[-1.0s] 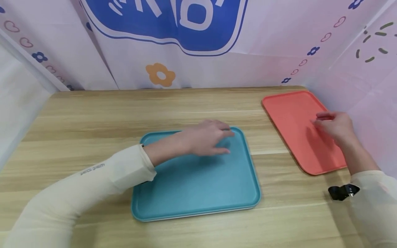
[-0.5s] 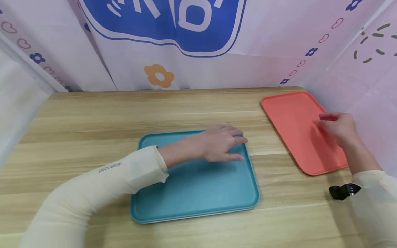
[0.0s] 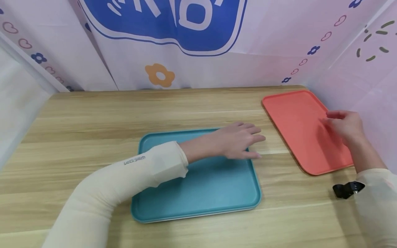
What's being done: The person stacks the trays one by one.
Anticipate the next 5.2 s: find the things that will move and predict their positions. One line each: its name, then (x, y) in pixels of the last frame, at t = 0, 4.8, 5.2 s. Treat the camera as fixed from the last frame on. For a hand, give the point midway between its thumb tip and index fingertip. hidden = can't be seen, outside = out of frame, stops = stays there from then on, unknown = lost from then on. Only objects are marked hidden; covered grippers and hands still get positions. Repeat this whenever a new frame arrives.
coral red tray: (308, 131) (295, 122) (291, 121)
right hand: (320, 116) (314, 107) (310, 105)

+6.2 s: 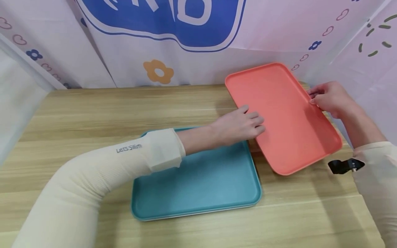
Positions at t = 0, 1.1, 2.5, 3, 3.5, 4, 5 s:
coral red tray: (282, 116) (255, 121) (228, 128) (225, 126) (223, 124) (222, 126) (216, 129)
left hand: (248, 129) (216, 126) (185, 128) (183, 124) (179, 111) (173, 120) (174, 119)
right hand: (301, 98) (278, 110) (258, 121) (258, 118) (255, 119) (253, 120) (248, 124)

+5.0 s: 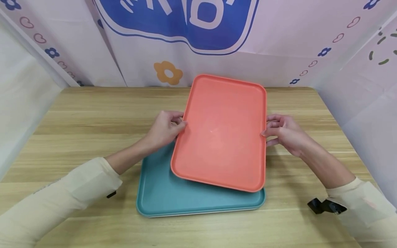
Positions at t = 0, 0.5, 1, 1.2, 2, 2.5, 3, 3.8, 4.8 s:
coral red tray: (223, 130) (220, 139) (218, 140) (217, 140) (215, 136) (221, 130) (227, 125) (227, 121) (218, 121)
left hand: (183, 119) (181, 122) (182, 120) (183, 118) (178, 113) (170, 117) (166, 120) (166, 122) (159, 117)
right hand: (255, 127) (254, 119) (260, 110) (260, 108) (263, 109) (270, 109) (277, 109) (277, 110) (270, 114)

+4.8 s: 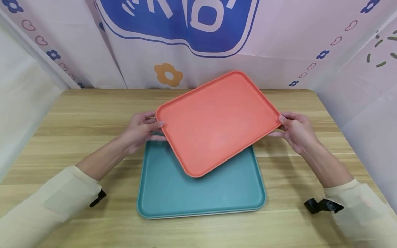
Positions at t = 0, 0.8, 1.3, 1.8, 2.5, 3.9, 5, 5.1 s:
coral red tray: (218, 122) (216, 127) (215, 132) (216, 136) (216, 140) (211, 150) (205, 155) (205, 156)
left hand: (160, 119) (158, 119) (157, 120) (158, 121) (156, 122) (154, 120) (149, 125) (149, 126)
right hand: (270, 115) (262, 119) (260, 120) (259, 119) (256, 117) (252, 121) (245, 122) (244, 122)

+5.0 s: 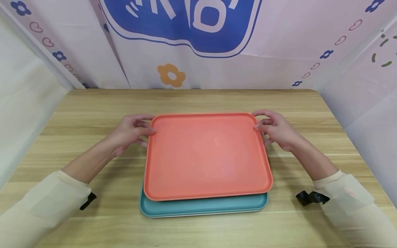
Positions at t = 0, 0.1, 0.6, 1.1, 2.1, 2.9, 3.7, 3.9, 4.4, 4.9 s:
coral red tray: (207, 155) (207, 156) (204, 161) (204, 162) (203, 163) (203, 164) stops
left hand: (152, 125) (151, 125) (149, 129) (149, 130) (149, 130) (150, 131) stops
right hand: (247, 122) (246, 122) (244, 127) (244, 128) (244, 129) (244, 132) stops

